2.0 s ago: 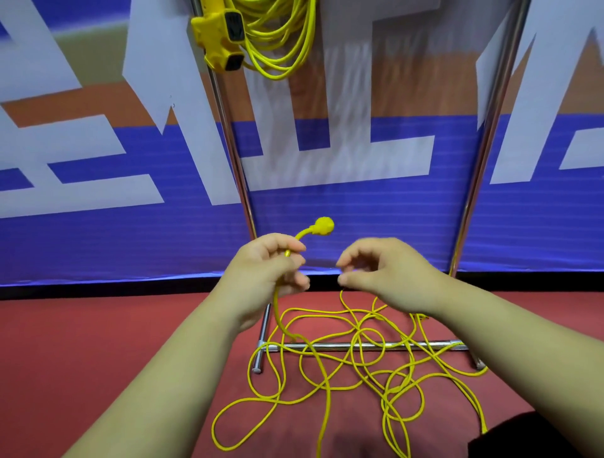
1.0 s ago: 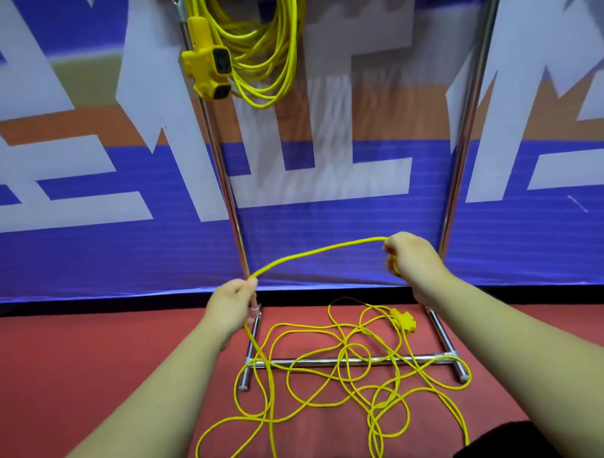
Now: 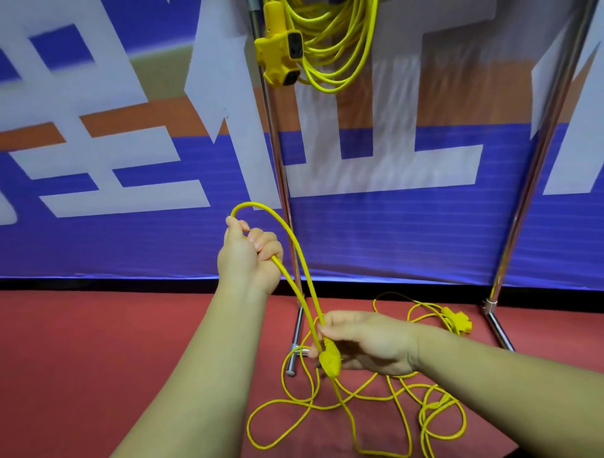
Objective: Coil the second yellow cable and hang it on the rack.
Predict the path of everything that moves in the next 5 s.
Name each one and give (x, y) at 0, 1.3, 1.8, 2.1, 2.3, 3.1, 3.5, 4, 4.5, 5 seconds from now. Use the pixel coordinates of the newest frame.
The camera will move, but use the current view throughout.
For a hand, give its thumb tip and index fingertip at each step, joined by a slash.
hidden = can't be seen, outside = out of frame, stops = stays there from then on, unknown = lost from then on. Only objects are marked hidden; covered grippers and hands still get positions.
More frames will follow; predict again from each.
yellow extension cable with plug: (330, 357) (401, 298) (410, 295) (415, 302) (422, 299) (416, 313) (364, 290) (337, 295) (373, 338) (405, 332)
left hand: (229, 218)/(247, 229) (399, 300)/(382, 230) (397, 269)/(387, 245) (377, 248)/(377, 240) (372, 240)/(372, 235) (360, 212)/(363, 224) (265, 193)/(298, 208) (261, 214)/(276, 219) (356, 280)/(356, 290) (376, 288)/(363, 288)
right hand: (320, 328)/(314, 330) (387, 235)/(383, 244) (392, 225)/(384, 241) (392, 228)/(399, 239) (393, 232)/(384, 231) (363, 261)/(371, 243) (358, 289)/(368, 266) (350, 305)/(359, 265) (363, 260)/(356, 235) (369, 261)/(349, 247)

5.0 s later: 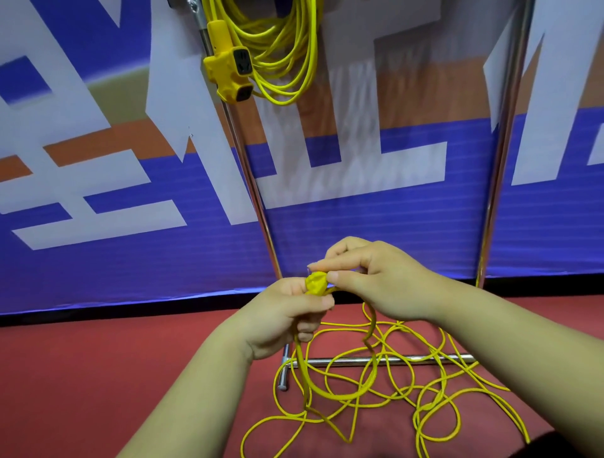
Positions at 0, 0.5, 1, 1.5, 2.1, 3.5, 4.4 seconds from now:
yellow extension cable with plug: (367, 345) (354, 331) (359, 331) (355, 319) (315, 352) (336, 330) (309, 333)
left hand: (336, 302)/(323, 303) (268, 250)/(244, 270) (290, 274)/(280, 288) (306, 279)/(312, 282) (276, 248)/(285, 258) (283, 257)/(294, 240) (223, 224)/(232, 235)
right hand: (328, 274)/(308, 261) (368, 256)/(364, 254) (379, 228)/(375, 230) (378, 228)/(372, 225) (330, 286)/(339, 245) (315, 292)/(328, 303) (296, 356)/(298, 343)

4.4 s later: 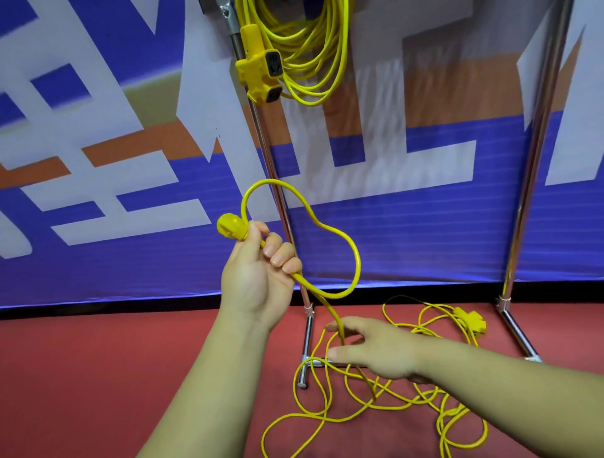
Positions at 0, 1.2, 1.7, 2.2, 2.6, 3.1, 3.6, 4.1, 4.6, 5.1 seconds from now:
yellow extension cable with plug: (341, 329) (353, 351) (392, 363) (394, 353) (362, 334) (318, 328) (322, 346) (380, 350) (328, 322) (384, 359)
left hand: (257, 221)/(266, 231) (319, 274)/(309, 291) (366, 273)/(375, 291) (369, 265)/(368, 283) (300, 236)/(298, 252) (225, 237)/(232, 250) (318, 282)/(313, 284) (362, 283)/(357, 288) (264, 245)/(274, 242) (323, 261)/(324, 277)
right hand: (325, 352)/(326, 340) (395, 266)/(390, 262) (392, 258)/(390, 258) (401, 256)/(391, 248) (388, 323)/(401, 299) (347, 348)/(364, 333) (357, 301)/(368, 292) (386, 278)/(401, 270) (399, 309)/(397, 301) (383, 287)/(381, 285)

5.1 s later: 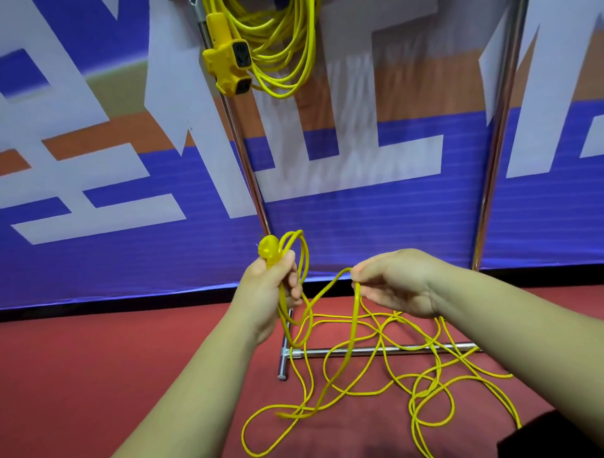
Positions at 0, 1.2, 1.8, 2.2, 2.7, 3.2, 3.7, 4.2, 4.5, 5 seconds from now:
yellow extension cable with plug: (351, 345) (351, 330) (302, 318) (275, 298) (323, 339) (336, 305) (293, 309) (348, 329) (353, 338) (354, 342)
left hand: (293, 253)/(294, 268) (323, 251)/(328, 265) (209, 221)/(217, 234) (208, 239)/(209, 250) (321, 276)/(328, 278) (277, 232)/(283, 243) (247, 242)/(251, 255) (317, 262)/(322, 279) (337, 269)/(346, 282) (336, 256)/(352, 270)
right hand: (351, 276)/(349, 275) (353, 262)/(355, 255) (314, 355)/(334, 337) (332, 299)/(349, 299) (340, 280)/(343, 272) (368, 299)/(377, 286) (359, 285)/(348, 279) (351, 262)/(352, 256) (357, 246)/(353, 248) (357, 260)/(363, 259)

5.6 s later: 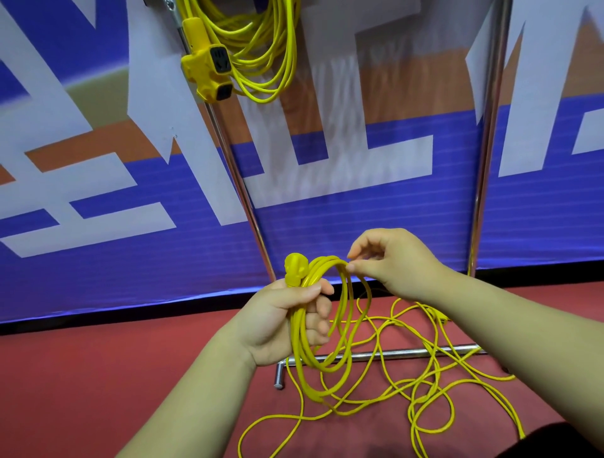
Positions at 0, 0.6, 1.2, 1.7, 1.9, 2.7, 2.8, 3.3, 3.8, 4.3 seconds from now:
yellow extension cable with plug: (342, 354) (312, 336) (275, 335) (289, 341) (306, 360) (291, 306) (278, 310) (266, 314) (321, 346) (345, 349)
left hand: (325, 289)/(336, 292) (252, 237)/(256, 245) (183, 243)/(191, 240) (275, 279)/(283, 271) (299, 274)/(310, 295) (224, 236)/(219, 246) (220, 240)/(215, 252) (236, 255)/(240, 266) (312, 277)/(320, 291) (327, 269)/(331, 285)
right hand: (346, 266)/(352, 260) (343, 317)/(355, 293) (311, 381)/(322, 358) (335, 291)/(330, 288) (328, 298)/(330, 290) (371, 324)/(373, 311) (371, 320)/(370, 310) (362, 293)/(354, 290) (356, 265)/(357, 260) (359, 267)/(357, 265)

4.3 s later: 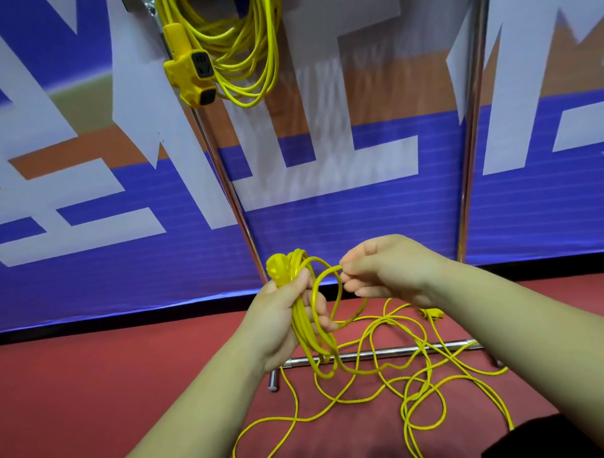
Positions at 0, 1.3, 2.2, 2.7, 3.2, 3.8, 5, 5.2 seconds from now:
yellow extension cable with plug: (330, 349) (326, 352) (269, 324) (261, 348) (317, 366) (287, 330) (333, 366) (326, 370)
left hand: (311, 271)/(316, 286) (309, 290)/(319, 291) (163, 250)/(171, 260) (241, 274)/(254, 268) (310, 289)/(292, 306) (249, 259)/(258, 264) (312, 272)/(319, 295) (319, 309)/(331, 304)
right hand: (344, 268)/(342, 267) (339, 268)/(334, 267) (326, 362)/(344, 349) (326, 289)/(326, 286) (329, 295)/(329, 284) (349, 296)/(342, 290) (339, 272)/(345, 269) (332, 280)/(339, 277)

